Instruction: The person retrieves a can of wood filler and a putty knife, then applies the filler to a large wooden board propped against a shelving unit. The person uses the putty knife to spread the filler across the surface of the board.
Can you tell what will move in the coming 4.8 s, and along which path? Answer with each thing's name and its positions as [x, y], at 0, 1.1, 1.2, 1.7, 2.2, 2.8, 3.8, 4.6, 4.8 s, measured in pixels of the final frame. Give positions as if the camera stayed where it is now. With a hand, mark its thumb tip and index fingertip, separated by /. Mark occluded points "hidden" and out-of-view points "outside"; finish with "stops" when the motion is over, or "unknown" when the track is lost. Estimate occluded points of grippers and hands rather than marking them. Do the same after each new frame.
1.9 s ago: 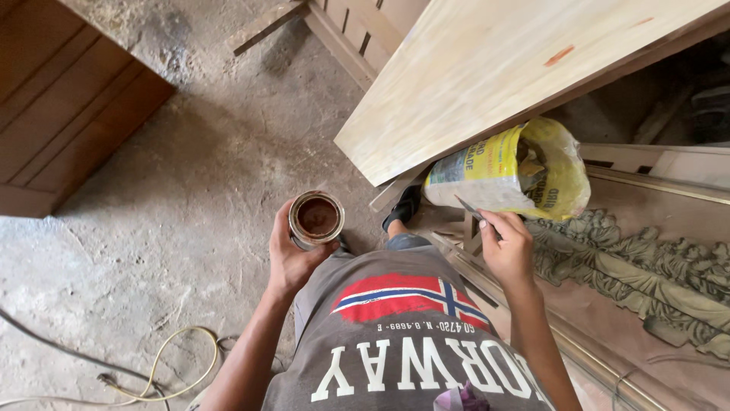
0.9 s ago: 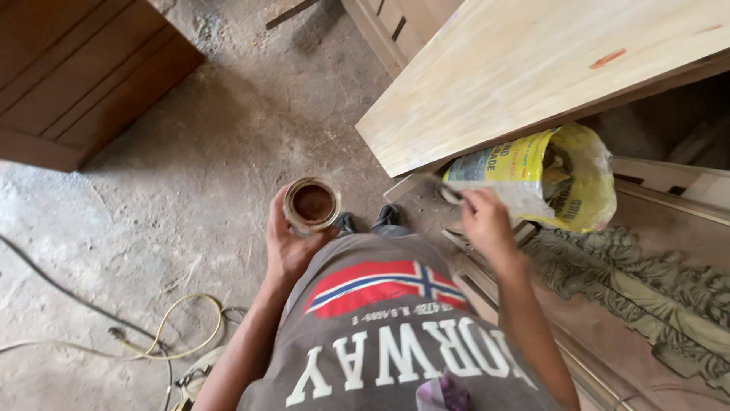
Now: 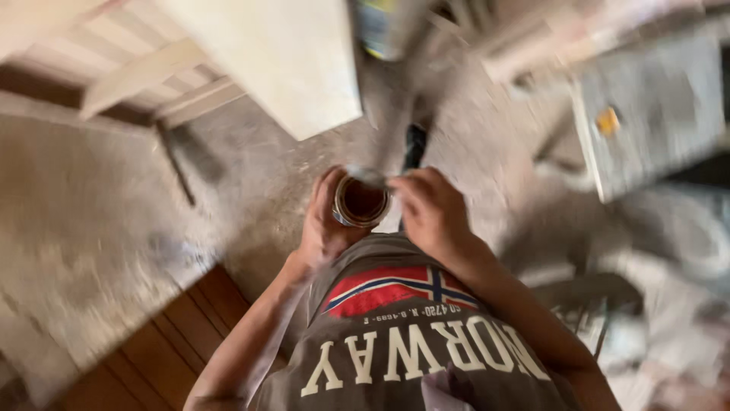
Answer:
open can of brown wood filler: [363, 200] outside outside outside outside [502, 351] [396, 274] [326, 153] [328, 152]
pointed metal putty knife: [382, 179] outside outside outside outside [513, 340] [401, 218] [342, 128] [333, 122]
left hand: [373, 221]/[343, 168] outside outside outside outside [492, 359]/[501, 323] [409, 281]/[378, 262] [337, 157]/[314, 149] [338, 161]/[314, 146]
right hand: [405, 196]/[395, 179] [521, 380]/[520, 375] [523, 368]/[517, 367] [525, 365]/[527, 359] outside [510, 360]/[526, 339] [404, 215]/[405, 216] [346, 128]/[345, 124] [341, 121]/[339, 118]

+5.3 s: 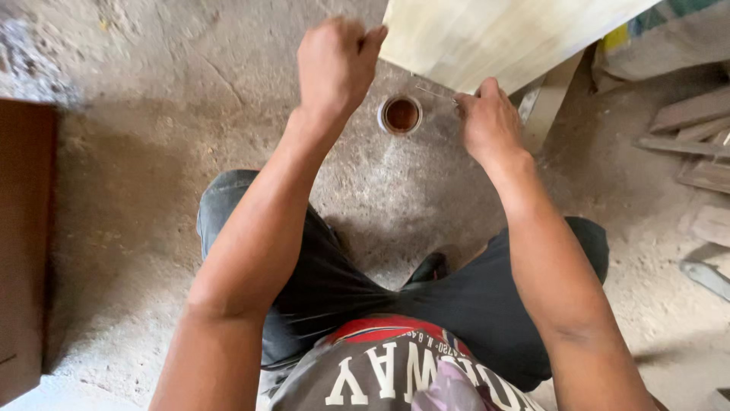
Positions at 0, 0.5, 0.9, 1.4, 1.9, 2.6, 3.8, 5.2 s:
pointed metal putty knife: [454, 99] [438, 126] [435, 119] outside outside outside outside [434, 46]
left hand: [376, 29]/[357, 51] outside outside [421, 100]/[425, 86] [388, 75]/[383, 59] [388, 78]/[380, 58] [382, 76]/[374, 55] [368, 27]/[362, 22]
right hand: [465, 114]/[455, 104] [431, 130]/[431, 124] [418, 125]/[424, 116] outside outside outside outside [441, 52]/[442, 38]

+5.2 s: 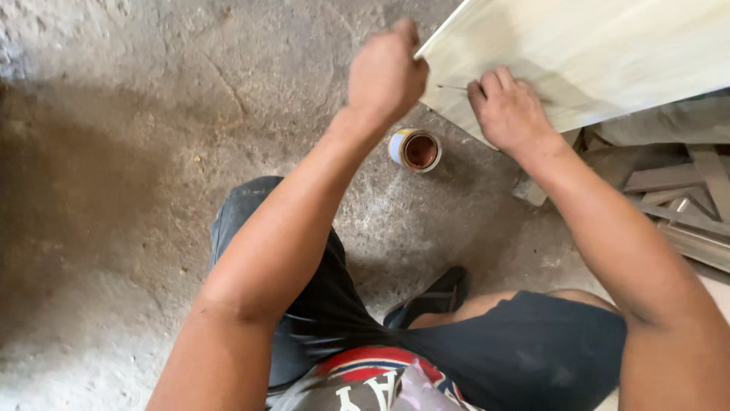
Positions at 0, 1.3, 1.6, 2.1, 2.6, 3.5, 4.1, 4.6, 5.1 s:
pointed metal putty knife: [470, 90] [476, 124] [476, 125] [471, 122] [467, 113] [463, 114] [474, 108] [468, 108] [463, 107]
right hand: [477, 97]/[478, 84] [469, 134]/[463, 119] [469, 135]/[467, 122] [461, 131]/[462, 120] [453, 119]/[453, 110] [448, 122]/[450, 109] [462, 115]/[465, 114] [457, 118]/[453, 108] [449, 114]/[447, 106]

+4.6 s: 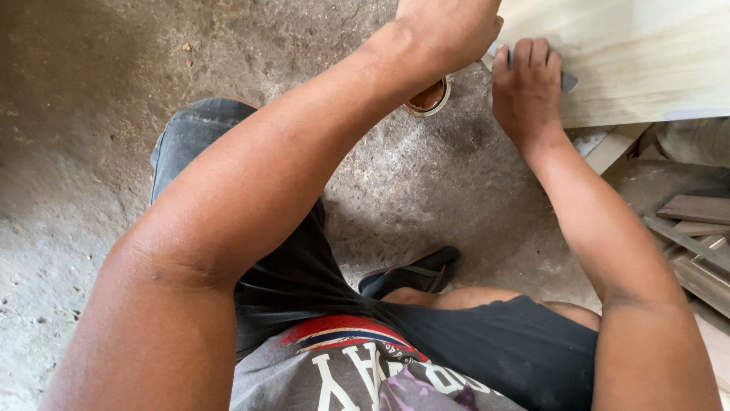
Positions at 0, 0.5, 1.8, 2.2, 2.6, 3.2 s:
pointed metal putty knife: [527, 65] [521, 63] outside outside hidden hidden
left hand: [494, 19]/[485, 6] [488, 20]/[478, 4] [514, 45]/[501, 8] [524, 39]/outside [546, 40]/outside [571, 35]/outside
right hand: [509, 75]/[508, 60] [501, 67]/[501, 57] outside outside unknown

